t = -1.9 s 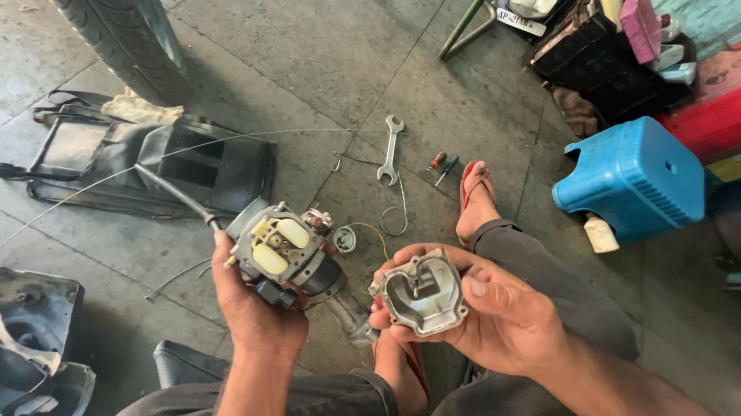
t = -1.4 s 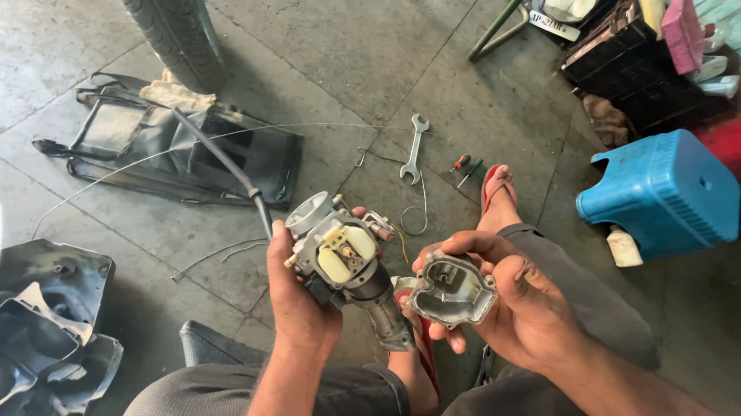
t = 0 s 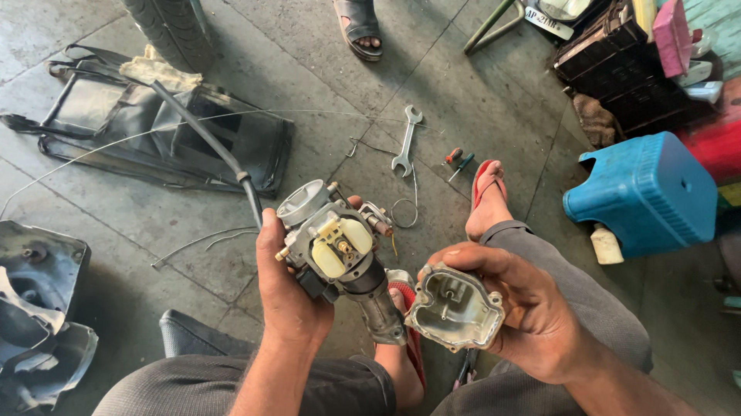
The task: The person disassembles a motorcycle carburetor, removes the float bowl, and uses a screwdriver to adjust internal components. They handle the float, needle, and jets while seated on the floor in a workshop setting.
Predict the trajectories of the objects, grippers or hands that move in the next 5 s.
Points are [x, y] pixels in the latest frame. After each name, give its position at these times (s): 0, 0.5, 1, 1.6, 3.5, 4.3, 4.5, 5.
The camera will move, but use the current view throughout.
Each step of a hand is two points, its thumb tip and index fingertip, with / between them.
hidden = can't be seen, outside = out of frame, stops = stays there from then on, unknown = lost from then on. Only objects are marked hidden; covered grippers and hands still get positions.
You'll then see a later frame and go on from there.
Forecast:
metal carburetor body with cream floats and black hose: [338, 248] [332, 251] [327, 259] [354, 248] [287, 194] [308, 225] [327, 230] [313, 220]
metal float bowl: [455, 307] [482, 327] [514, 326] [429, 254] [415, 262] stops
stubby orange and gray screwdriver: [453, 155] [453, 155] [453, 155] [453, 155] [466, 162] [396, 245] [337, 315] [360, 296]
left hand: [264, 216]/[329, 193] [260, 216]/[327, 193] [253, 220]/[318, 200] [301, 224]/[325, 200] [237, 176]/[282, 163] [245, 216]/[297, 203] [261, 215]/[310, 206] [245, 212]/[300, 201]
right hand: [468, 340]/[450, 260] [550, 340]/[469, 263] [571, 279]/[468, 307] [429, 288]/[432, 224] [442, 170]/[441, 143] [396, 295]/[369, 263] [331, 332]/[315, 301] [343, 302]/[335, 287]

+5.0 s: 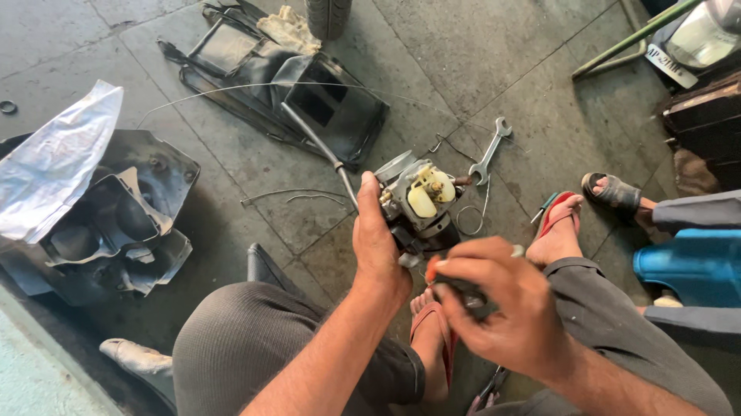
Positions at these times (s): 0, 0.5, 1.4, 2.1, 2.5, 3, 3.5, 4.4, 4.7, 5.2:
metal carburetor body with cream floats and black hose: [419, 202] [420, 211] [449, 245] [448, 238] [452, 242] [446, 239] [448, 240] [439, 246] stops
stubby orange and gray screwdriver: [454, 283] [423, 278] [562, 283] [548, 288] [548, 294] [546, 294] [545, 293] [542, 288] [537, 288] [534, 288]
left hand: [364, 178]/[409, 182] [368, 185]/[414, 191] [415, 210]/[424, 191] [420, 212]/[419, 186] [426, 217]/[423, 188] [421, 213]/[419, 190] [423, 212]/[422, 188] [407, 210]/[423, 215] [412, 212]/[426, 219] [414, 211]/[425, 216]
right hand: [442, 284]/[447, 267] [424, 311]/[417, 295] [552, 294]/[578, 270] [537, 297]/[548, 270] [533, 303]/[543, 276] [528, 302]/[540, 274] [529, 301]/[542, 274] [530, 298]/[544, 284] [523, 299]/[536, 282] [520, 299]/[532, 284]

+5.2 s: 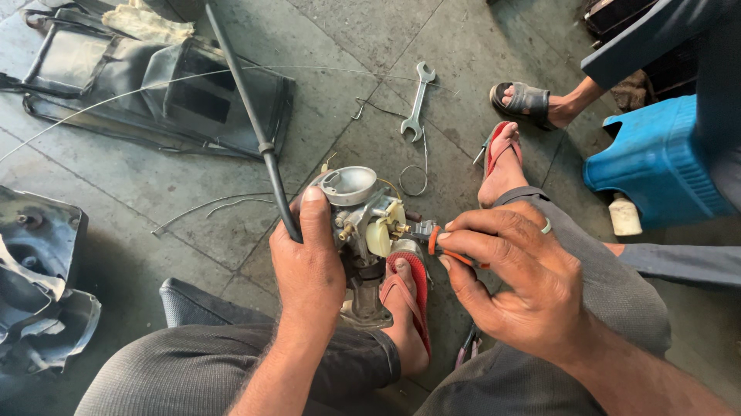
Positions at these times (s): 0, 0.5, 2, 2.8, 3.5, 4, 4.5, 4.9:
metal carburetor body with cream floats and black hose: [361, 224] [364, 224] [367, 228] [369, 230] [371, 228] [374, 229] stops
stubby orange and gray screwdriver: [450, 246] [456, 245] [460, 250] [461, 251] [454, 262] [459, 265] [461, 271] [464, 265]
left hand: [312, 192]/[336, 191] [318, 193]/[336, 185] [321, 194]/[338, 189] [324, 196]/[340, 194] [336, 195]/[339, 186] stops
right hand: [446, 259]/[450, 241] [447, 257]/[454, 232] [445, 259]/[459, 239] [448, 260]/[460, 240] [441, 276]/[448, 241] stops

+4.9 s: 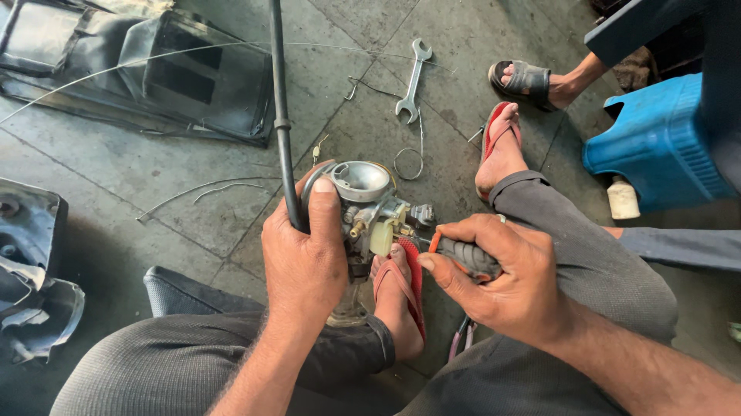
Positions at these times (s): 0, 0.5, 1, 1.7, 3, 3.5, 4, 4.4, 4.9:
metal carburetor body with cream floats and black hose: [366, 216] [365, 216] [364, 214] [362, 213] [466, 349] [465, 354] [468, 354] [471, 356] [463, 353]
stubby orange and gray screwdriver: [456, 252] [455, 254] [455, 247] [445, 250] [590, 404] [569, 393] [557, 390] stops
left hand: [325, 180]/[332, 172] [322, 179]/[334, 172] [323, 177]/[329, 168] [321, 179]/[322, 166] [455, 336]/[456, 305] [459, 345]/[443, 301] [468, 351]/[442, 298] [473, 352]/[451, 307] [465, 348]/[443, 304]
right hand: [427, 263]/[446, 234] [433, 263]/[450, 231] [427, 254]/[441, 235] [420, 255]/[440, 232] [562, 408]/[580, 381] [543, 391]/[565, 375] [535, 394]/[552, 369] [533, 387]/[543, 371] [526, 380]/[538, 367]

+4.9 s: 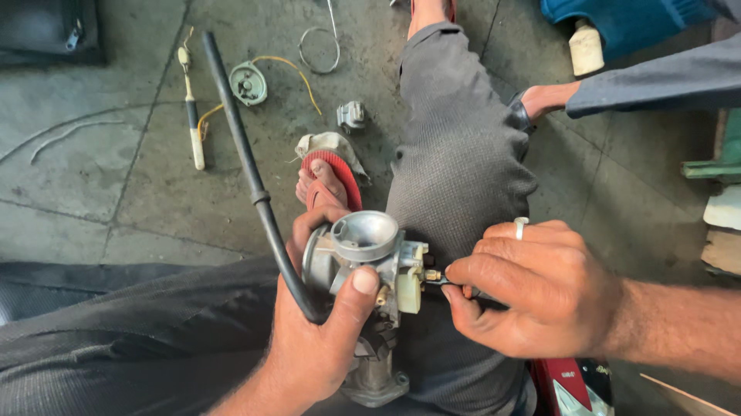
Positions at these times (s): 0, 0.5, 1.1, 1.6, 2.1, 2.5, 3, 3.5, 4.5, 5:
stubby orange and gray screwdriver: [480, 296] [494, 286] [477, 287] [469, 286] [499, 283] [487, 298] [491, 280] [488, 286] [474, 292] [498, 282]
right hand: [453, 288]/[463, 274] [455, 297]/[463, 291] [471, 302]/[477, 265] [459, 300]/[466, 259] [465, 295]/[467, 283] [475, 303]/[481, 264] [470, 298]/[472, 268] [475, 298]/[479, 257] [471, 301]/[477, 263] [470, 299]/[475, 291]

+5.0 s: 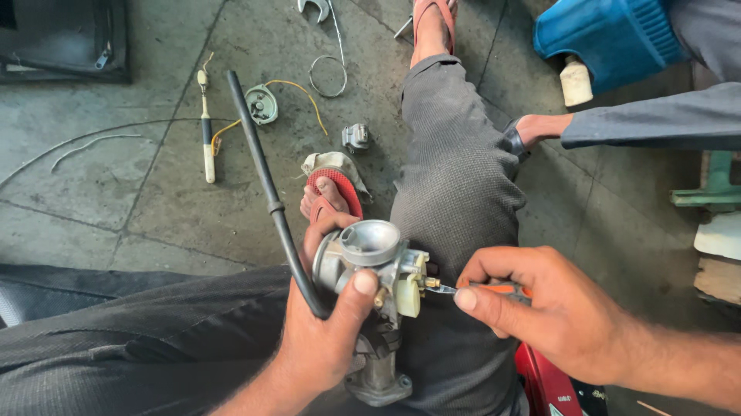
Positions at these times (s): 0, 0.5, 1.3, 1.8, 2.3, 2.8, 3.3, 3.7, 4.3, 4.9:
stubby orange and gray screwdriver: [492, 292] [464, 293] [450, 284] [481, 284] [476, 289] [463, 287] [482, 281] [459, 281] [476, 280] [478, 281]
left hand: [369, 275]/[356, 224] [365, 267]/[362, 229] [357, 255]/[361, 223] [359, 257]/[360, 221] stops
right hand: [466, 308]/[471, 301] [463, 298]/[464, 262] [458, 298]/[464, 265] [447, 299]/[462, 276] [453, 303]/[464, 277] [470, 298]/[469, 267] [462, 299]/[468, 280] [465, 292]/[461, 261] [461, 301]/[464, 263] [453, 300]/[460, 270]

